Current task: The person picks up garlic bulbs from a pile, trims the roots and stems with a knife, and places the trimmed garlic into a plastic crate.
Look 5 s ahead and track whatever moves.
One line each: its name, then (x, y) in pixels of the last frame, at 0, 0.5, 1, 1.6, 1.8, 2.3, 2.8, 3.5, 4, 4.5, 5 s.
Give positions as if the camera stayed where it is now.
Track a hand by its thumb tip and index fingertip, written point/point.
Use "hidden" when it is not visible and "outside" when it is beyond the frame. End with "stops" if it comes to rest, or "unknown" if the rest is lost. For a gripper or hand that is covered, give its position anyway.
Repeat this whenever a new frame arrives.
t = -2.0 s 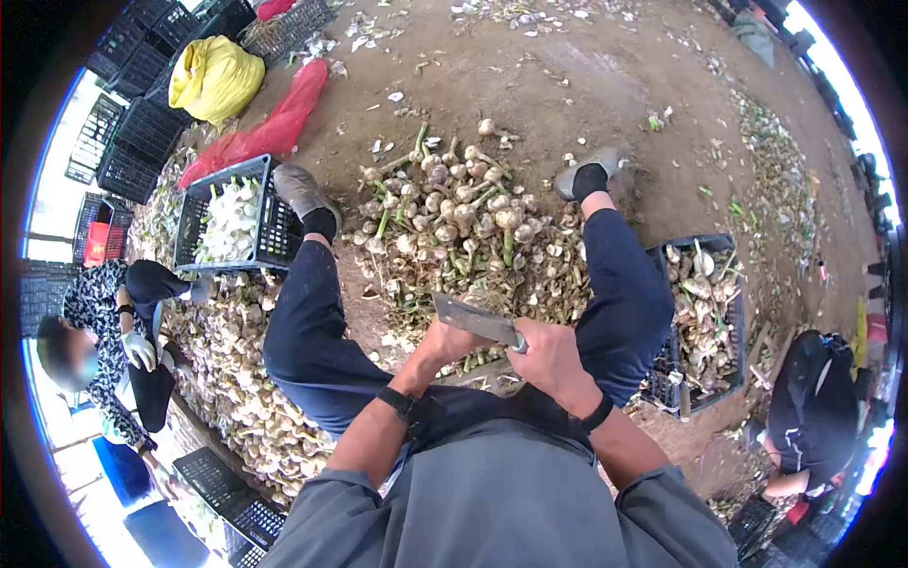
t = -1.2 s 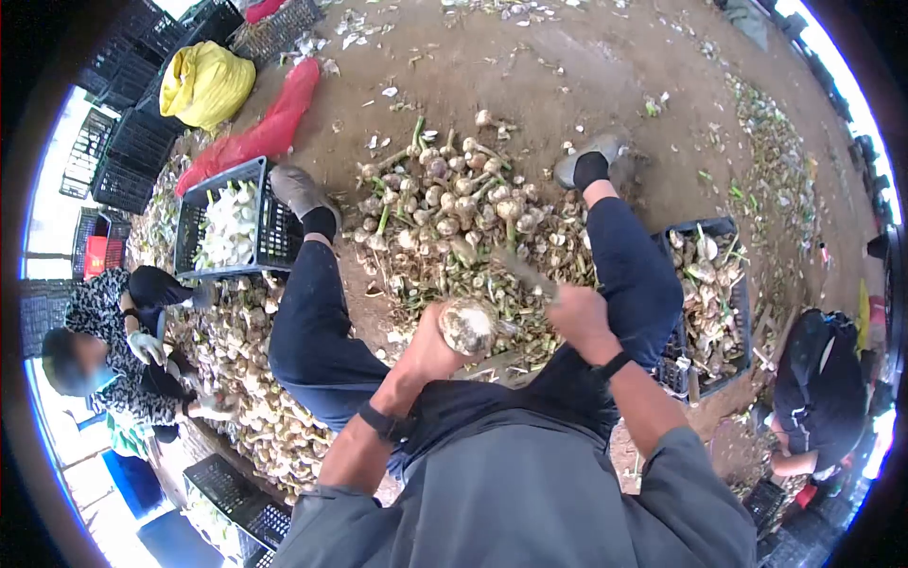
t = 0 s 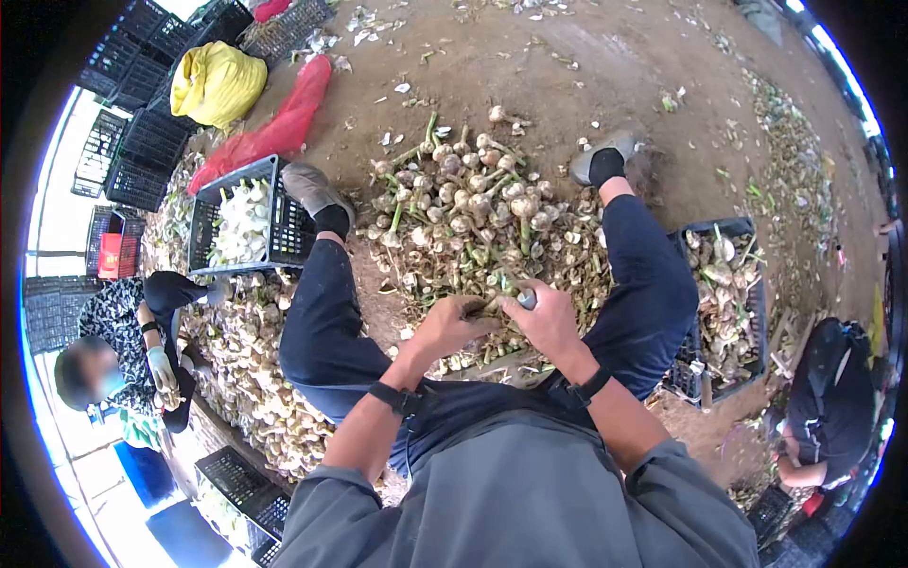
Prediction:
cleaver knife: (521, 290) (520, 323) (540, 281) (576, 248) (578, 248) (563, 240) (521, 256) (502, 301) (467, 329) (530, 291) (524, 272)
garlic bulb with stem: (465, 311) (465, 313) (320, 297) hidden hidden hidden hidden hidden hidden hidden hidden
garlic bulb with stem: hidden hidden hidden hidden hidden (511, 239) (487, 300) (472, 324) (468, 310) (467, 317) (464, 304)
left hand: (494, 326)/(488, 318) (493, 319)/(488, 319) (345, 300)/(332, 279) (493, 250)/(484, 228) (512, 223)/(501, 204) (488, 277)/(481, 258) (508, 316)/(496, 298) (487, 333)/(480, 325) (473, 330)/(455, 293) (482, 327)/(471, 309) (450, 297)/(477, 282)
right hand: (502, 302)/(514, 300) (525, 336)/(531, 332) (534, 318)/(547, 321) (555, 275)/(561, 276) (562, 276)/(566, 280) (547, 259)/(547, 269) (511, 297)/(513, 297) (528, 330)/(533, 322) (502, 352)/(511, 341) (543, 327)/(545, 320) (507, 300)/(509, 312)

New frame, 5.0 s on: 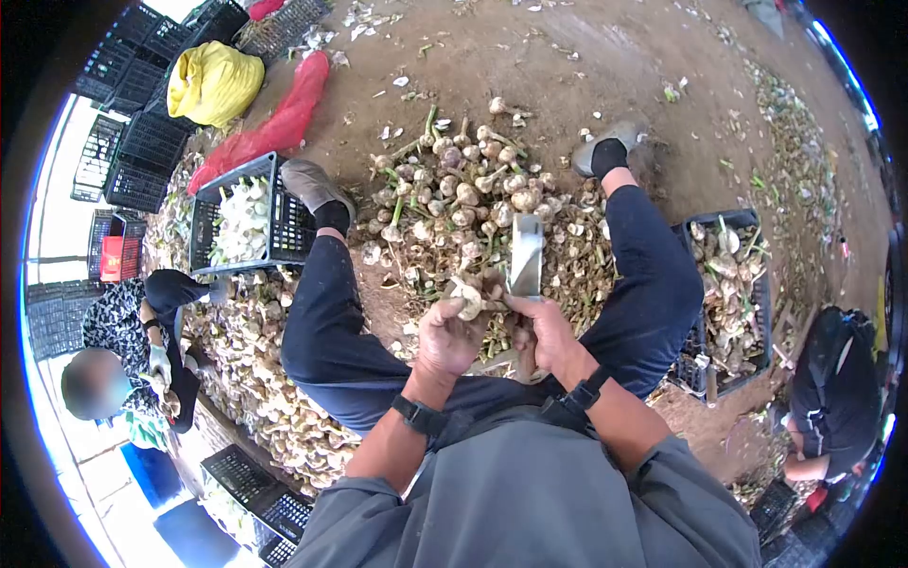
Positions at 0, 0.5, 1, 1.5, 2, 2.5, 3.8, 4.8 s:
cleaver knife: (526, 266) (532, 293) (542, 280) (551, 244) (555, 250) (498, 283) (498, 305) (536, 276)
garlic bulb with stem: (465, 300) (469, 304) (419, 292) hidden hidden hidden hidden hidden
garlic bulb with stem: hidden hidden (471, 246) (471, 246) (475, 239) (479, 288) (484, 310) (489, 313)
left hand: (451, 293)/(478, 277) (492, 309)/(485, 293) (438, 291)/(437, 276) (429, 274)/(421, 258) (488, 245)/(464, 237) (510, 302)/(502, 287) (508, 329)/(508, 310) (511, 325)/(496, 303)
right hand: (509, 295)/(511, 307) (514, 308)/(527, 297) (534, 317)/(541, 317) (538, 282)/(541, 285) (546, 280)/(551, 286) (522, 308)/(529, 302) (523, 330)/(533, 325) (552, 304)/(559, 297)

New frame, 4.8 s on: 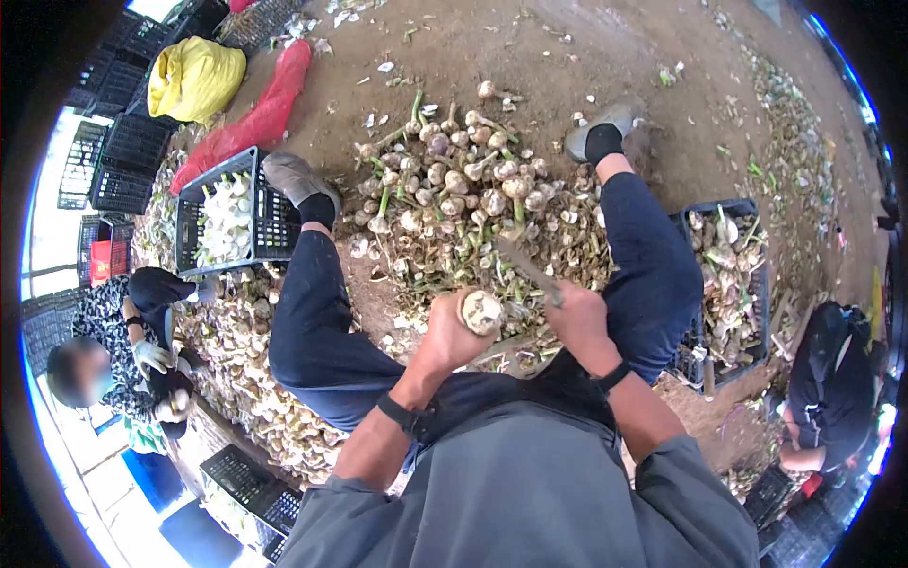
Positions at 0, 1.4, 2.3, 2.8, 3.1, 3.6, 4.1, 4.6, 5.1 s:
cleaver knife: (529, 270) (517, 293) (509, 267) (528, 261) (524, 257) (506, 259) (530, 248) (529, 228) (502, 252)
garlic bulb with stem: (481, 312) (470, 301) (216, 349) hidden hidden hidden hidden hidden hidden
small garlic bulb: (357, 247) (357, 247) (357, 247) (357, 247) (364, 243) (231, 308) hidden hidden hidden
garlic bulb with stem: (410, 223) (410, 223) (410, 223) (410, 223) (410, 223) (410, 223) (410, 223) (455, 251) (481, 312)
left hand: (504, 324)/(488, 301) (486, 300)/(477, 292) (221, 343)/(202, 334) (374, 245)/(348, 230) (375, 244)/(358, 232) (235, 313)/(217, 297) (428, 218)/(413, 201) (428, 250)/(430, 243) (502, 335)/(479, 298)
right hand: (547, 299)/(554, 292) (509, 313)/(519, 299) (513, 314)/(521, 310) (524, 298)/(532, 296) (521, 290)/(530, 292) (506, 299)/(513, 296) (525, 288)/(532, 286) (516, 259)/(521, 272) (492, 296)/(494, 300)

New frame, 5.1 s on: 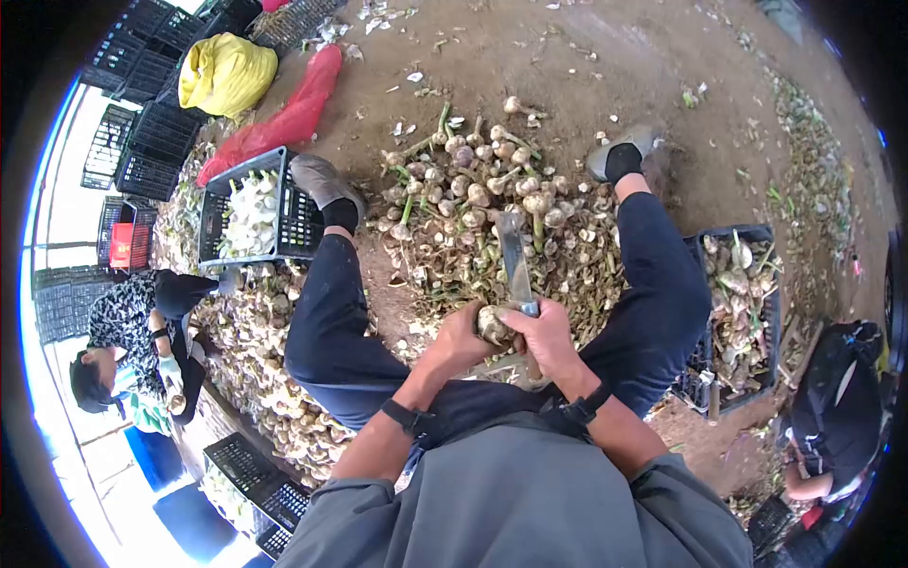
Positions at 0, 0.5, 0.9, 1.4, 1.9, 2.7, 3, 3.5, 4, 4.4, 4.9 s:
cleaver knife: (516, 267) (480, 334) (475, 343) (532, 287) (535, 265) (544, 279) (556, 261) (581, 254) (570, 248) (570, 252) (575, 243)
garlic bulb with stem: (494, 324) (484, 315) (479, 316) (469, 303) (471, 325) (412, 294) hidden hidden hidden hidden hidden
garlic bulb with stem: (474, 217) (474, 217) (474, 217) (474, 217) (474, 217) (474, 217) (474, 217) (474, 217) (474, 217) (478, 223) (491, 227)
left hand: (511, 347)/(492, 310) (492, 344)/(487, 321) (485, 341)/(478, 324) (461, 305)/(475, 288) (491, 328)/(495, 311) (431, 294)/(427, 277) (273, 310)/(262, 298) (488, 263)/(492, 248) (493, 251)/(483, 245) (477, 248)/(464, 239) (497, 251)/(489, 255)
right hand: (504, 309)/(506, 313) (514, 361)/(517, 349) (517, 355)/(519, 338) (520, 316)/(518, 327) (513, 317)/(517, 309) (539, 323)/(551, 323) (541, 306)/(548, 308) (565, 285)/(570, 290) (555, 277)/(560, 279) (555, 281)/(558, 285) (557, 269)/(560, 278)

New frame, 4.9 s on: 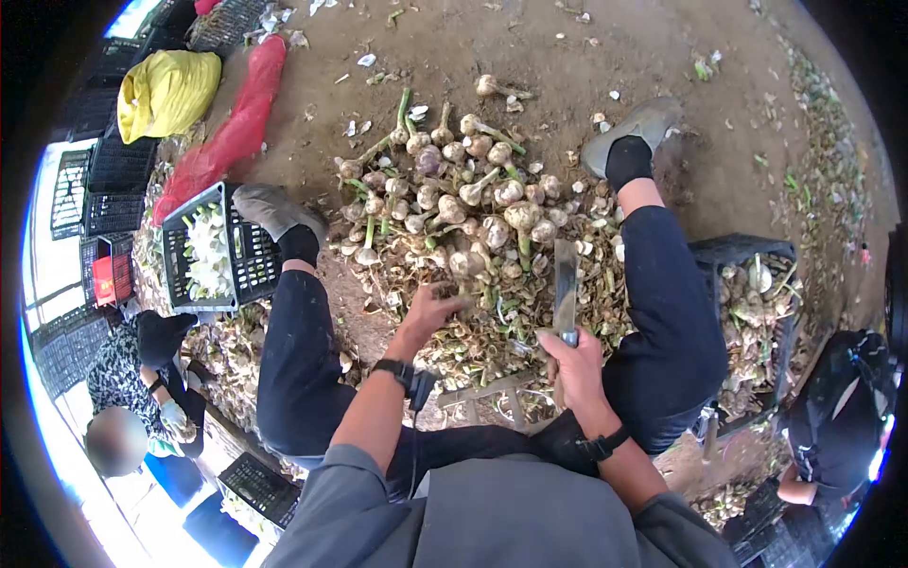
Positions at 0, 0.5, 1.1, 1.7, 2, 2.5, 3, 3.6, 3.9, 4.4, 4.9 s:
cleaver knife: (566, 295) (512, 340) (453, 427) (523, 369) (518, 367) (510, 390) (505, 382) (523, 328) (549, 315) (561, 308) (546, 314)
garlic bulb with stem: (464, 264) (472, 380) (450, 389) (446, 410) (432, 424) (443, 404) (441, 396) (249, 422) hidden hidden hidden
left hand: (472, 299)/(466, 293) (491, 403)/(476, 363) (470, 409)/(471, 403) (439, 435)/(445, 372) (413, 439)/(439, 395) (473, 414)/(471, 409) (467, 399)/(468, 386) (263, 410)/(250, 395) (414, 302)/(398, 270) (442, 251)/(415, 242) (459, 245)/(461, 236)
right hand: (543, 333)/(546, 340) (494, 390)/(500, 385) (492, 449)/(501, 441) (500, 413)/(506, 408) (500, 396)/(496, 404) (488, 404)/(503, 389) (516, 401)/(528, 388) (511, 379)/(519, 376) (530, 363)/(539, 364) (542, 349)/(547, 351) (525, 351)/(534, 359)

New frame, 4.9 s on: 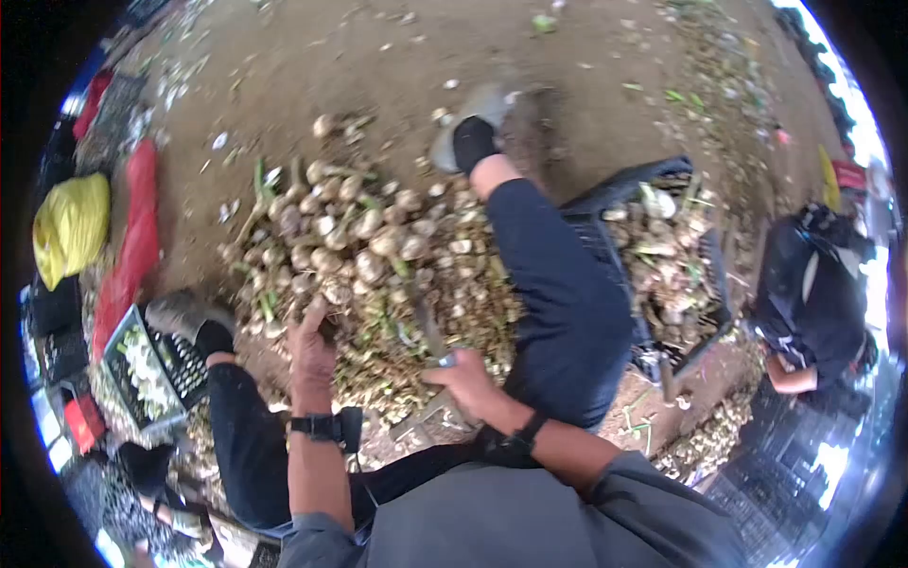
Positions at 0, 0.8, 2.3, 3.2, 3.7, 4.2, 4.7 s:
cleaver knife: (431, 329) (454, 308) (458, 308) (440, 320) (453, 313) (465, 305) (464, 306)
garlic bulb with stem: hidden hidden hidden (371, 319) (694, 332) hidden hidden
left hand: (322, 300)/(325, 288) (341, 300)/(327, 292) (368, 302)/(341, 294) (367, 348)/(364, 323) (579, 350)/(583, 308) (413, 302)/(397, 278) (422, 311)/(401, 298)
right hand: (425, 372)/(436, 376) (440, 357)/(448, 362) (440, 354)/(449, 352) (426, 364)/(431, 367) (446, 349)/(444, 342) stops

